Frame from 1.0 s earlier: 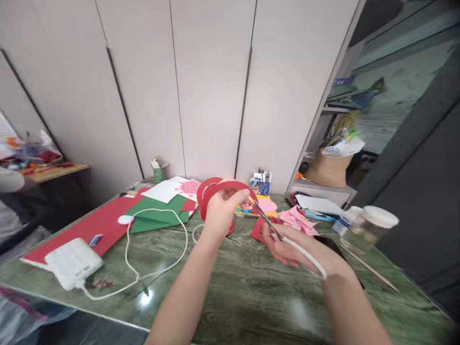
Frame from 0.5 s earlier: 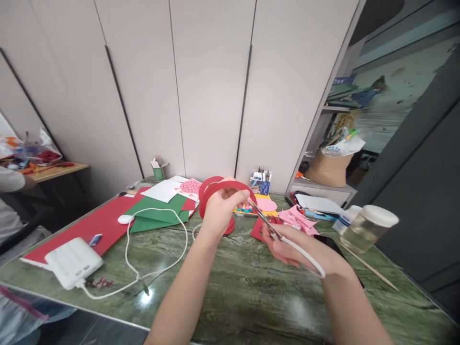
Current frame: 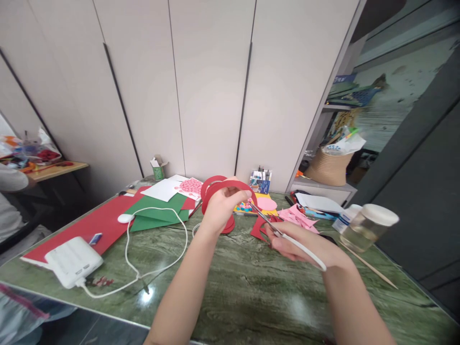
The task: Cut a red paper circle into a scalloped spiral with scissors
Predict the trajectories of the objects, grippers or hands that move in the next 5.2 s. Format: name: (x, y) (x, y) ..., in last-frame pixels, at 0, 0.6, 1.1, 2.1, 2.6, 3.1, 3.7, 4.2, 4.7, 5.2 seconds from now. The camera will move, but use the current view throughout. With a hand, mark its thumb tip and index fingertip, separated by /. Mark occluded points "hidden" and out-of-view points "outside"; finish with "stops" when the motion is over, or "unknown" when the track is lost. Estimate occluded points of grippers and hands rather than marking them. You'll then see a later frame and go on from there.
red paper spiral: (225, 184) (235, 191) (236, 189) (228, 181) stops
white-handled scissors: (278, 231) (285, 226) (282, 224) (287, 216) (283, 227) stops
left hand: (252, 193)/(245, 196) (259, 196)/(257, 198) (260, 194)/(258, 197) (247, 182)/(243, 186) (247, 182)/(241, 186) (250, 184)/(245, 187) stops
right hand: (268, 239)/(279, 248) (271, 230)/(285, 240) (280, 233)/(283, 240) (275, 222)/(277, 230) (271, 234)/(281, 246) stops

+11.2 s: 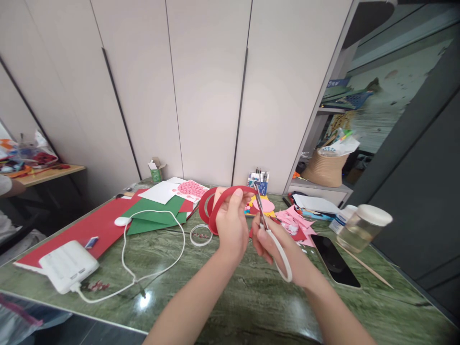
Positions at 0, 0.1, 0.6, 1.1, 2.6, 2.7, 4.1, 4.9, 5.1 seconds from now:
right hand: (255, 229)/(258, 243) (256, 229)/(258, 243) (257, 229)/(258, 242) (256, 229)/(258, 243) (257, 229)/(257, 242) (256, 229)/(256, 243) (255, 233)/(261, 247) (258, 235)/(262, 251) (259, 237)/(262, 252)

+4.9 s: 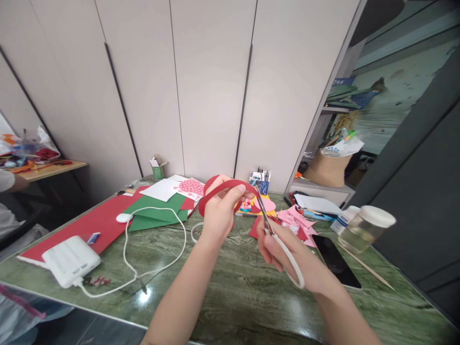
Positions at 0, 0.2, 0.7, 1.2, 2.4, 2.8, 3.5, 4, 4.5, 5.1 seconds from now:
left hand: (245, 185)/(238, 192) (245, 185)/(239, 192) (255, 187)/(248, 192) (253, 186)/(244, 190) (251, 187)/(242, 192) (253, 187)/(243, 192) (243, 182)/(237, 187) stops

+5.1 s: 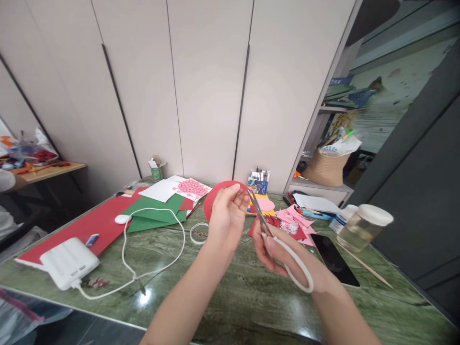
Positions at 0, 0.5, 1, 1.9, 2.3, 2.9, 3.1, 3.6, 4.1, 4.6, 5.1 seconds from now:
left hand: (240, 184)/(234, 190) (240, 185)/(236, 189) (243, 185)/(236, 192) (248, 188)/(240, 194) (246, 189)/(240, 197) (250, 191)/(241, 198) (250, 190)/(240, 198) (253, 190)/(241, 195) (252, 193)/(240, 196) (247, 190)/(245, 196) (243, 188)/(240, 196)
right hand: (263, 238)/(262, 252) (261, 238)/(261, 252) (261, 239)/(261, 252) (265, 237)/(264, 251) (261, 236)/(258, 247) (264, 236)/(261, 248) (266, 236)/(262, 248) (266, 238)/(269, 252) (263, 240)/(269, 254) (264, 243)/(269, 253) (268, 246)/(278, 260)

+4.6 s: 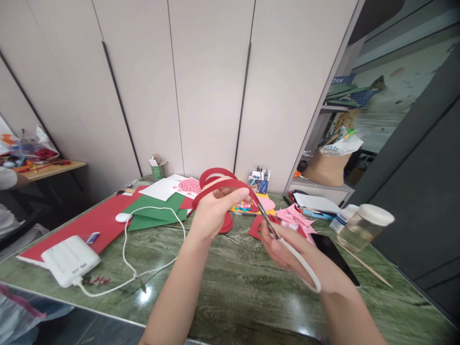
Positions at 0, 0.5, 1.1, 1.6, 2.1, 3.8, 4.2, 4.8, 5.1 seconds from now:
white-handled scissors: (278, 239) (280, 240) (278, 249) (277, 254) (277, 251) (278, 236) (279, 231) stops
left hand: (248, 189)/(246, 195) (245, 187)/(241, 195) (243, 192)/(245, 201) (247, 201)/(247, 209) (247, 195)/(245, 204) (248, 180)/(244, 188) (253, 182)/(247, 190) (253, 184)/(250, 193) (254, 186)/(250, 196)
right hand: (265, 242)/(270, 252) (269, 246)/(279, 259) (269, 258)/(278, 266) (267, 268)/(280, 271) (270, 262)/(273, 269) (274, 241)/(268, 253) (274, 239)/(264, 246) unknown

